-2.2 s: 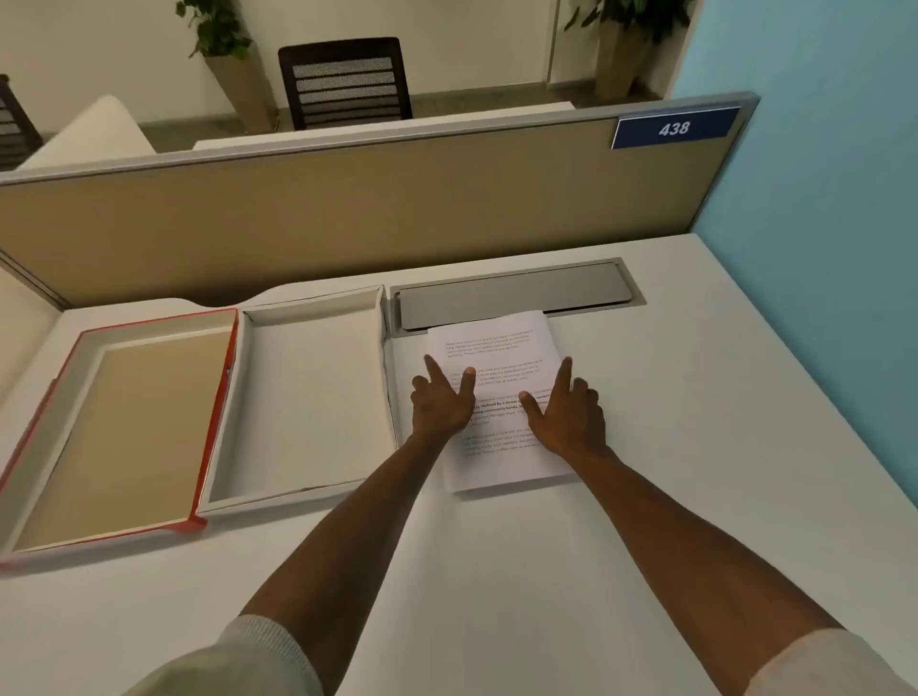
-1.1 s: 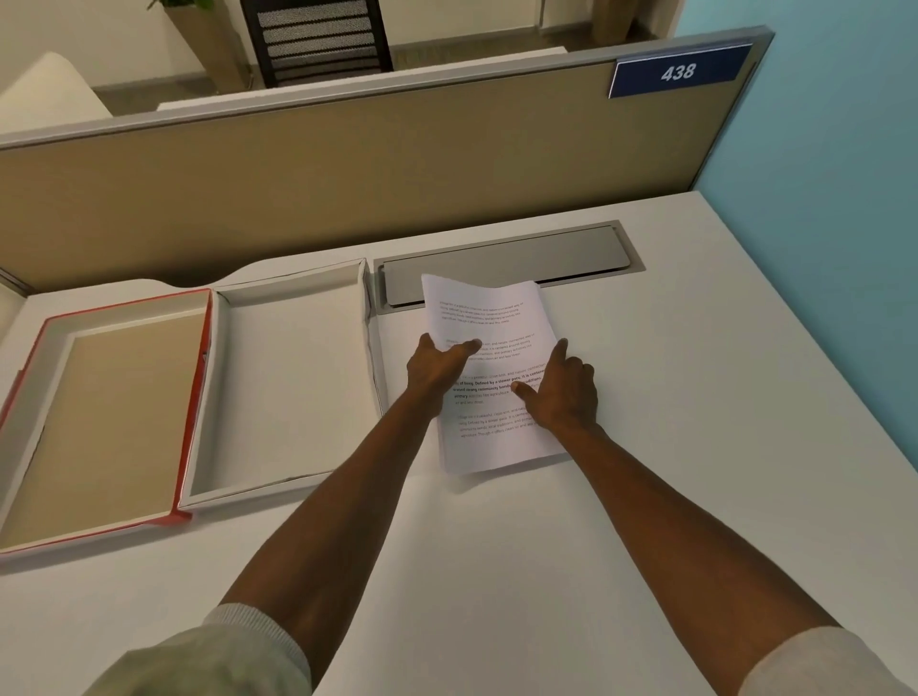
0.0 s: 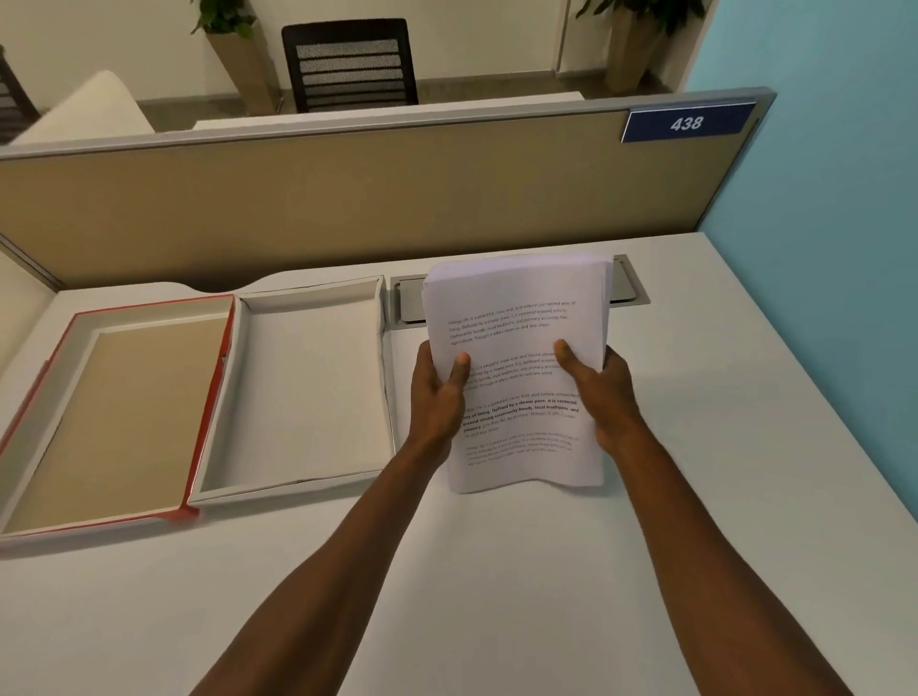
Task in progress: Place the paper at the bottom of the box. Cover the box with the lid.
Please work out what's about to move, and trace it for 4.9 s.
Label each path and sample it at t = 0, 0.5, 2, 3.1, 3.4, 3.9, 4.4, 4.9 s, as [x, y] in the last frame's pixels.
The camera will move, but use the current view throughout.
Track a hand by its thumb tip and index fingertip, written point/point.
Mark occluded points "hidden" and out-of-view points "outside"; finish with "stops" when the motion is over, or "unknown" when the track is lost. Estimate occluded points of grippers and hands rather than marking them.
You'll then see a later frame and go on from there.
stack of printed white paper: [519, 370] [523, 375] [296, 366] [288, 380] [282, 389] stops
orange-edged box lid: [118, 416] [118, 416] [118, 416] [118, 416] [118, 416] [118, 416] [142, 417] [63, 410]
left hand: [468, 355]/[459, 341] [469, 381]/[455, 351] [257, 362]/[252, 358] [275, 397]/[260, 370] [280, 404]/[268, 377] [158, 437]/[138, 411] [19, 507]/outside outside
right hand: [557, 345]/[562, 345] [575, 374]/[578, 359] [348, 343]/[359, 342] [329, 389]/[345, 342] [316, 410]/[332, 381] [196, 467]/[211, 427] [169, 501]/[189, 460] [84, 443]/[121, 422]

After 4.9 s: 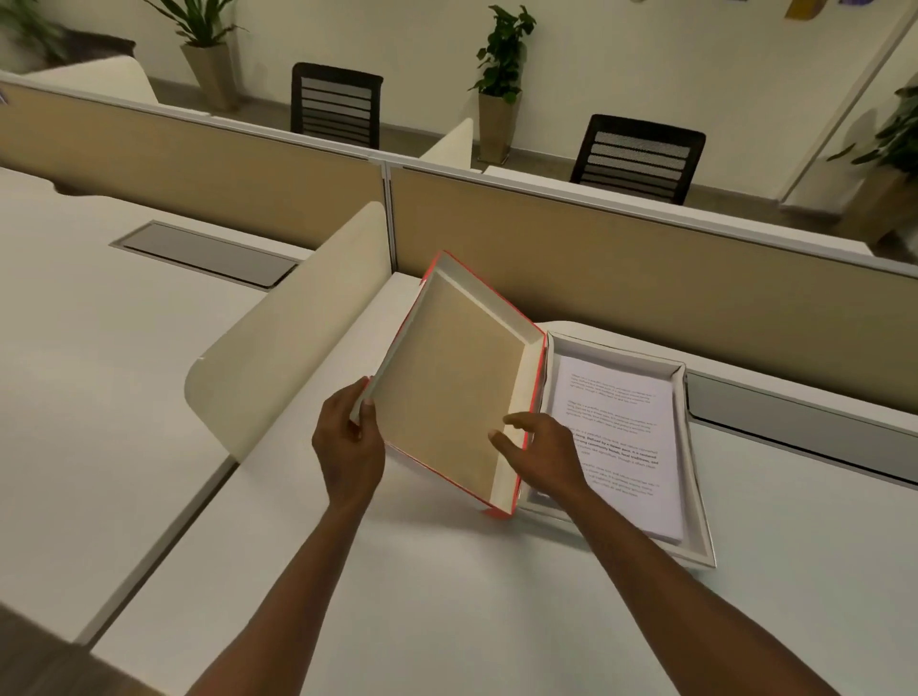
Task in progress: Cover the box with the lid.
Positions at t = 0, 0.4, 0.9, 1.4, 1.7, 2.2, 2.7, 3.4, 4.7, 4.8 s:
orange-edged box lid: [456, 385] [488, 381] [501, 362] [581, 386] [620, 407] [622, 433] [618, 433] [614, 436] stops
left hand: [367, 402]/[368, 376] [451, 407]/[434, 376] [417, 409]/[430, 414] [499, 444]/[490, 439] [560, 463]/[529, 424] [583, 496]/[540, 436] [583, 491]/[533, 438] [580, 501]/[539, 442] [584, 510]/[539, 438] [586, 486]/[536, 417]
right hand: [490, 425]/[502, 415] [465, 307]/[468, 325] [546, 307]/[537, 309] [695, 363]/[693, 369] [710, 437]/[713, 424] [690, 489]/[723, 469] [689, 485]/[715, 466] [689, 493]/[711, 477] [652, 510]/[705, 488] [652, 494]/[705, 468]

